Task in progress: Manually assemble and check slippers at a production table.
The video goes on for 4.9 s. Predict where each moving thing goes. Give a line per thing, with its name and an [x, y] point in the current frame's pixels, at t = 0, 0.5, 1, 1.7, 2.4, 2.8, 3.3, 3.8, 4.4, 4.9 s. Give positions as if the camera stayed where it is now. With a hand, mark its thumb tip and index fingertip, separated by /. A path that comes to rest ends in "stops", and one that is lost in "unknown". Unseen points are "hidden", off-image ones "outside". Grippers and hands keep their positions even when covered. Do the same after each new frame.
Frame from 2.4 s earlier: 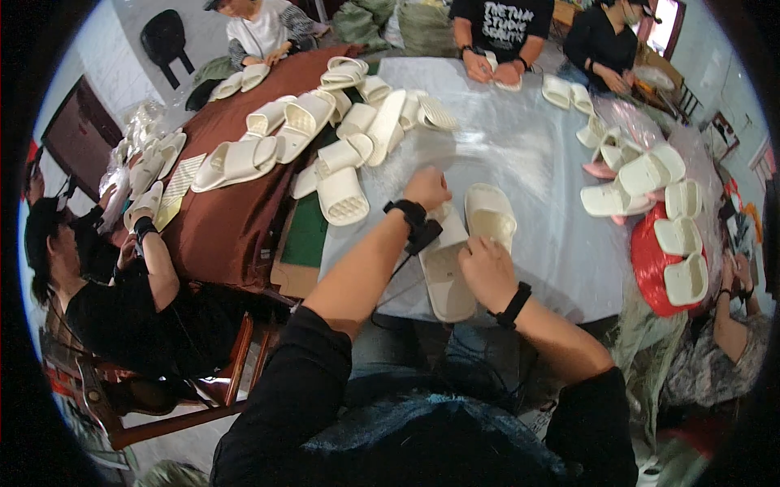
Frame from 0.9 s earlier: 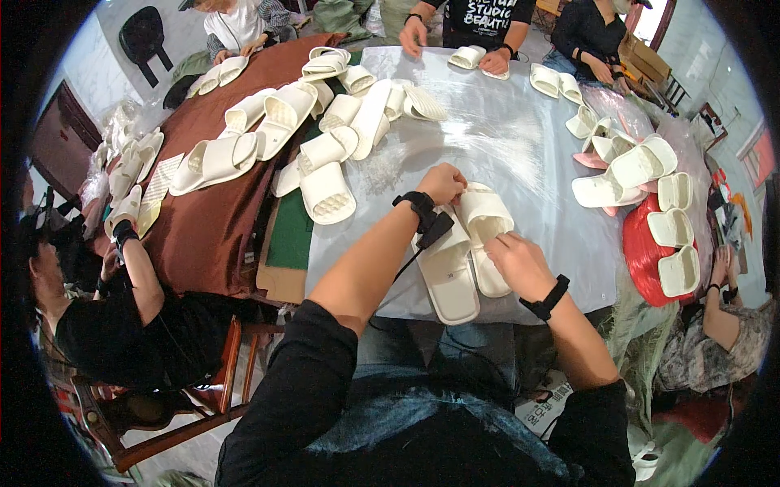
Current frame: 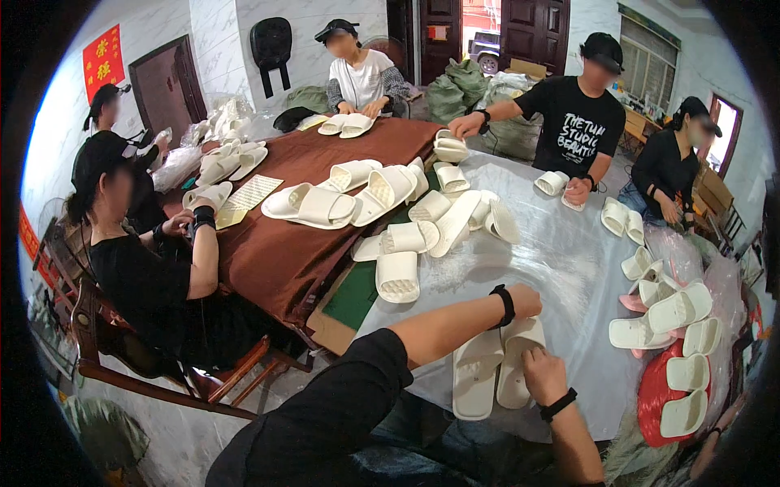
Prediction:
white slipper: [519, 358] [519, 352] [519, 353] [500, 334] stops
thin clear plastic tie: hidden hidden hidden [512, 281] [500, 292] stops
left hand: [527, 314]/[524, 314] [519, 300]/[518, 300] [522, 294]/[519, 294] [506, 280]/[506, 277] [495, 286]/[496, 288] stops
right hand: [531, 366]/[529, 361] [526, 363]/[527, 358] [527, 361]/[524, 353] [519, 289]/[517, 294] [504, 292]/[506, 294] stops

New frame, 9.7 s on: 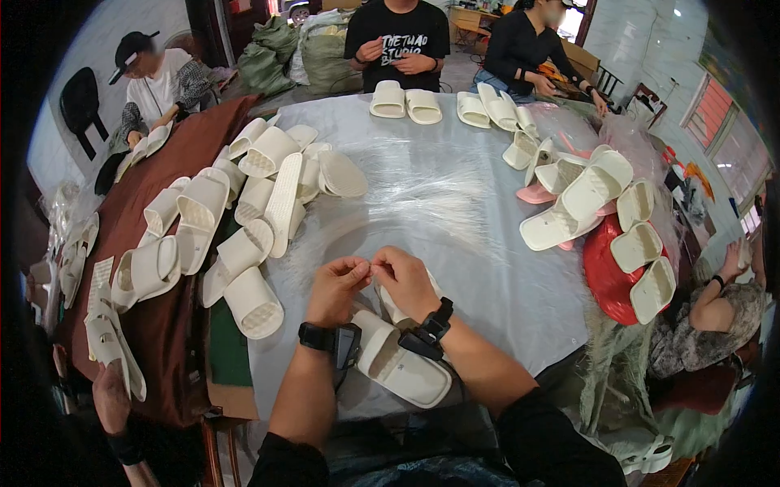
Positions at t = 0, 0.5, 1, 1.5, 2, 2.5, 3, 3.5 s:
left hand: [362, 265]/[366, 264] [372, 264]/[376, 265] [369, 262]/[371, 262] stops

